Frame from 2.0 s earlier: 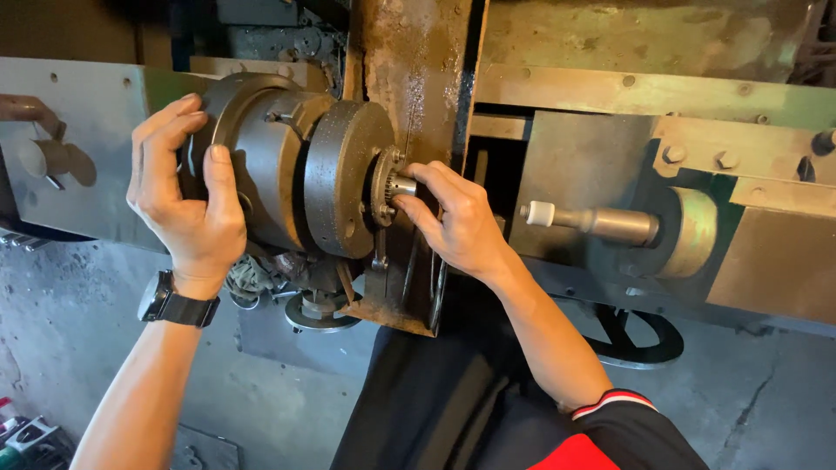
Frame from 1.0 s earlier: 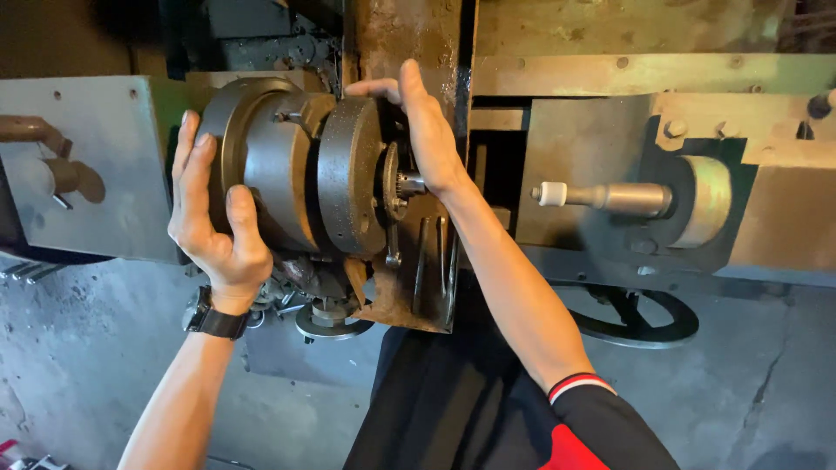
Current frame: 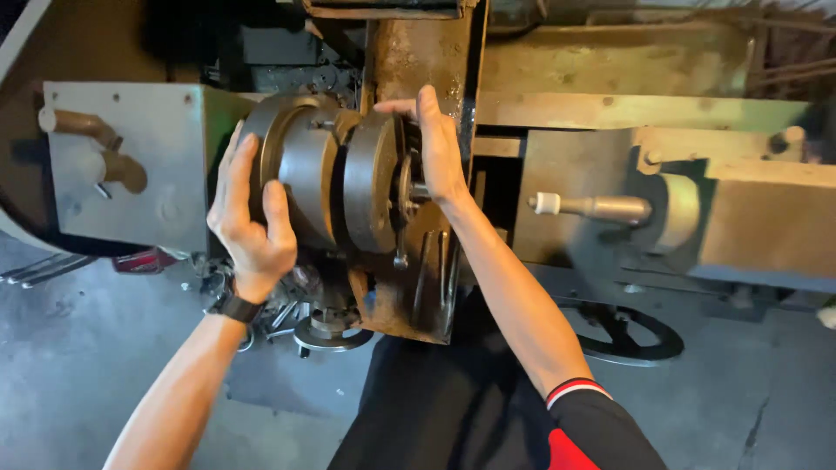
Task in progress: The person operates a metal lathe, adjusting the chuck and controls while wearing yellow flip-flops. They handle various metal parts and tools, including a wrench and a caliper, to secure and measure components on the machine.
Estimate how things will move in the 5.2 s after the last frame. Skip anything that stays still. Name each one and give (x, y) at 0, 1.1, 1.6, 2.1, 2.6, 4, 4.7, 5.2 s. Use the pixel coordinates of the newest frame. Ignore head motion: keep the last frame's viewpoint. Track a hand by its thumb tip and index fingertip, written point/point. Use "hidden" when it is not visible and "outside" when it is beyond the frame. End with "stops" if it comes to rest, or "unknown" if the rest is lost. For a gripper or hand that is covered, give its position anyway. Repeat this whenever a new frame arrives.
round steel chuck: (327, 176) (308, 188) (287, 189) (254, 229) (254, 229) (254, 229) (254, 229) (309, 192)
short polished steel pin: (419, 192) (395, 227) (395, 227) hidden hidden hidden (112, 257) (145, 238)
small needle roller bearing: (409, 192) (240, 319) stops
hooked metal rod with flat handle: (453, 274) (453, 274) (428, 252) (367, 307) hidden (435, 308) (457, 269) (457, 269)
left hand: (266, 184)/(246, 138) (272, 141)/(227, 97) (274, 183)/(213, 144) (461, 148)/(467, 123) (650, 22)/(628, 11) (503, 164)/(486, 138) (137, 229)/(105, 221) (251, 99)/(222, 67)
right hand: (432, 92)/(378, 111) (430, 324)/(455, 310) (438, 285)/(436, 290) (391, 321)/(362, 305) (381, 279)/(383, 285) (440, 354)/(434, 359) (455, 334)/(465, 309) (450, 337)/(449, 315)

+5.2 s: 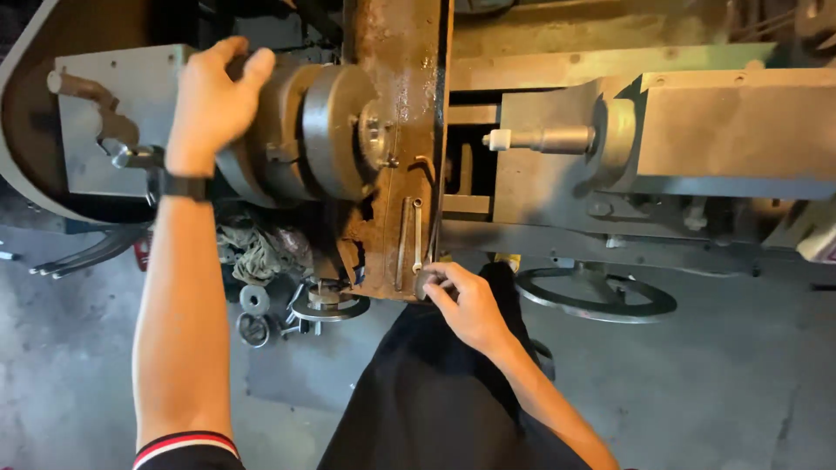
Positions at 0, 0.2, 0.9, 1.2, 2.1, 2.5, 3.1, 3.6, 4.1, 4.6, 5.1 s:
round steel chuck: (298, 133) (298, 129) (298, 136) (314, 133) (333, 156) (341, 166) (341, 166) hidden hidden hidden hidden
small needle roller bearing: (224, 156) (224, 156) (224, 156) hidden hidden hidden (312, 459) (282, 419) (309, 315) (328, 246) hidden
left hand: (252, 53)/(230, 26) (258, 53)/(244, 60) (285, 213)/(235, 200) (239, 100)/(196, 72) (332, 364)/(317, 356) (364, 411)/(354, 400) (309, 469)/(303, 459) (281, 423)/(279, 417) (302, 349)/(301, 342) (298, 306)/(296, 297) (302, 304)/(301, 295)
right hand: (428, 287)/(428, 267) (435, 290)/(436, 273) (437, 281)/(435, 266) (436, 285)/(435, 270) (196, 140)/(164, 109) unknown

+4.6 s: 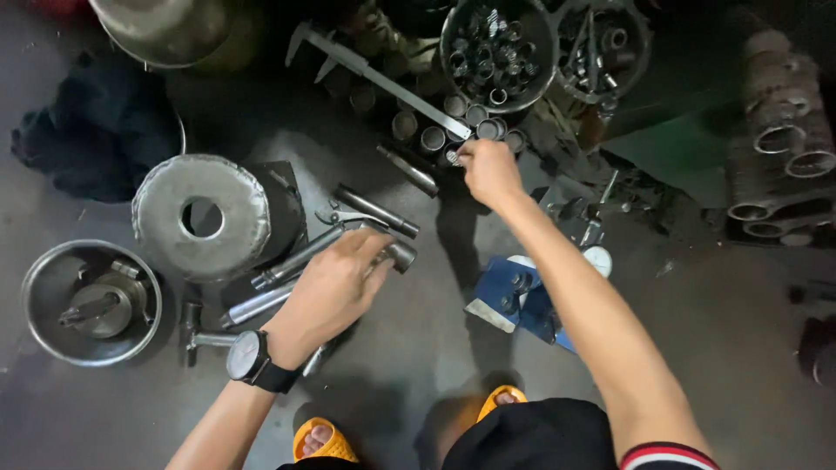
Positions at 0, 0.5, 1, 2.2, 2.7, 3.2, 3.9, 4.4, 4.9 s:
left hand: (388, 273)/(394, 246) (392, 269)/(395, 243) (402, 265)/(404, 242) (408, 256)/(411, 234) (408, 256)/(410, 233) (396, 265)/(396, 243) (394, 252)/(395, 231) stops
right hand: (461, 161)/(458, 155) (476, 137)/(488, 138) (454, 156)/(465, 156) (481, 125)/(484, 114) (425, 167)/(433, 174) (424, 173)/(427, 182) (439, 151)/(439, 154) (443, 148)/(442, 146) (438, 153)/(439, 164)

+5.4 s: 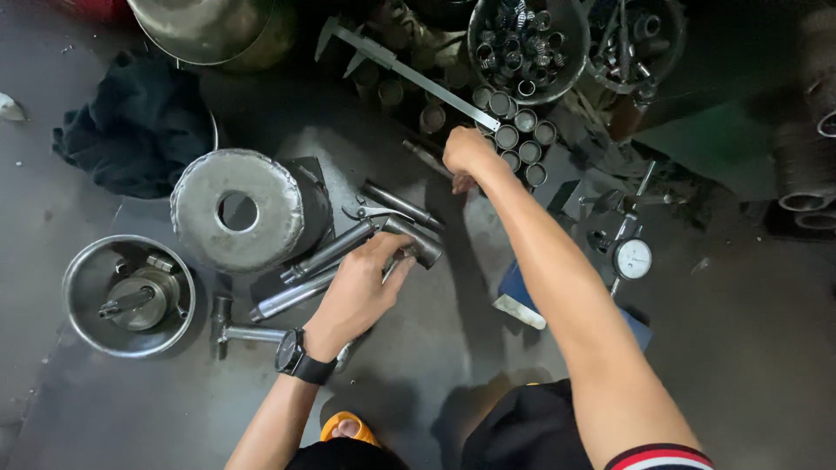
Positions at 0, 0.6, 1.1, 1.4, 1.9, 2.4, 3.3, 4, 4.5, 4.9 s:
second small needle roller bearing: hidden hidden (412, 204) (506, 301) hidden hidden hidden hidden hidden hidden
left hand: (410, 264)/(410, 242) (410, 268)/(411, 247) (385, 286)/(380, 246) (343, 437)/(338, 376) unknown
right hand: (457, 155)/(457, 170) (452, 165)/(465, 150) (408, 215)/(422, 214) (327, 389)/(347, 397) outside unknown

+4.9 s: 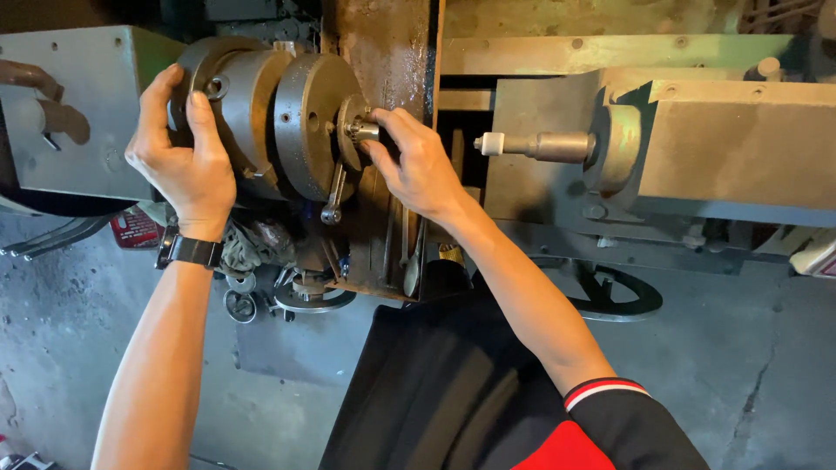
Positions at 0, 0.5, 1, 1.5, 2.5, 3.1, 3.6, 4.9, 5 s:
round steel chuck: (268, 120) (268, 120) (272, 118) (273, 120) (249, 139) (253, 137) (255, 136) (237, 123) (237, 123)
short polished steel pin: (367, 131) (364, 127) (366, 128) (361, 127) (309, 173) (309, 173) (309, 173) hidden hidden
hooked metal rod with flat handle: (418, 245) (418, 245) (418, 245) (418, 245) (418, 245) (426, 231) (376, 286) (352, 232) (346, 242)
left hand: (194, 101)/(178, 77) (195, 99)/(179, 69) (202, 106)/(187, 77) (199, 110)/(182, 76) (179, 105)/(148, 78) (197, 112)/(160, 77) (249, 176)/(194, 161) (405, 82)/(417, 66) (408, 80)/(419, 69)
right hand: (365, 146)/(372, 115) (365, 142)/(370, 108) (388, 20)/(337, 30) (390, 24)/(349, 39) (398, 301)/(426, 271) (422, 279)/(435, 271) (400, 340)/(390, 330) (350, 244)/(336, 225) (358, 266)/(332, 253)

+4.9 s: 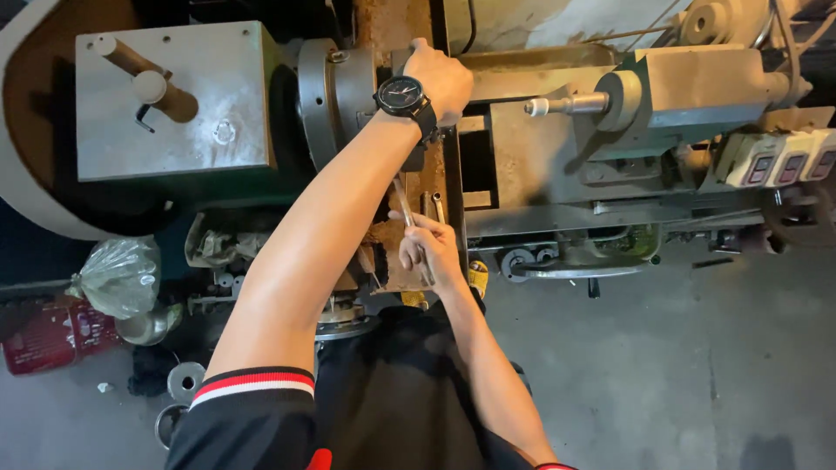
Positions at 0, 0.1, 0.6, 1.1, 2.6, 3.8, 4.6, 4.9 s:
hooked metal rod with flat handle: (410, 222) (413, 224) (462, 215) (443, 206) stops
green curved chuck guard: hidden hidden hidden outside hidden (402, 143) stops
large spoked handwheel: (580, 268) (580, 268) (580, 268) (580, 268) (580, 268) (580, 268) (581, 267) (591, 285)
sliding grinding spindle carriage: (699, 89) (699, 89) (699, 89) (699, 89) (699, 89) (699, 89) (636, 118) (642, 126)
left hand: (438, 107)/(442, 100) (441, 105)/(445, 100) (481, 82)/(470, 70) (280, 115)/(260, 94) unknown
right hand: (412, 230)/(393, 219) (425, 244)/(398, 239) (457, 253)/(466, 231) (468, 262)/(469, 246) (489, 253)/(484, 246) (551, 285)/(549, 286) (578, 317)/(568, 329) (525, 319)/(528, 300)

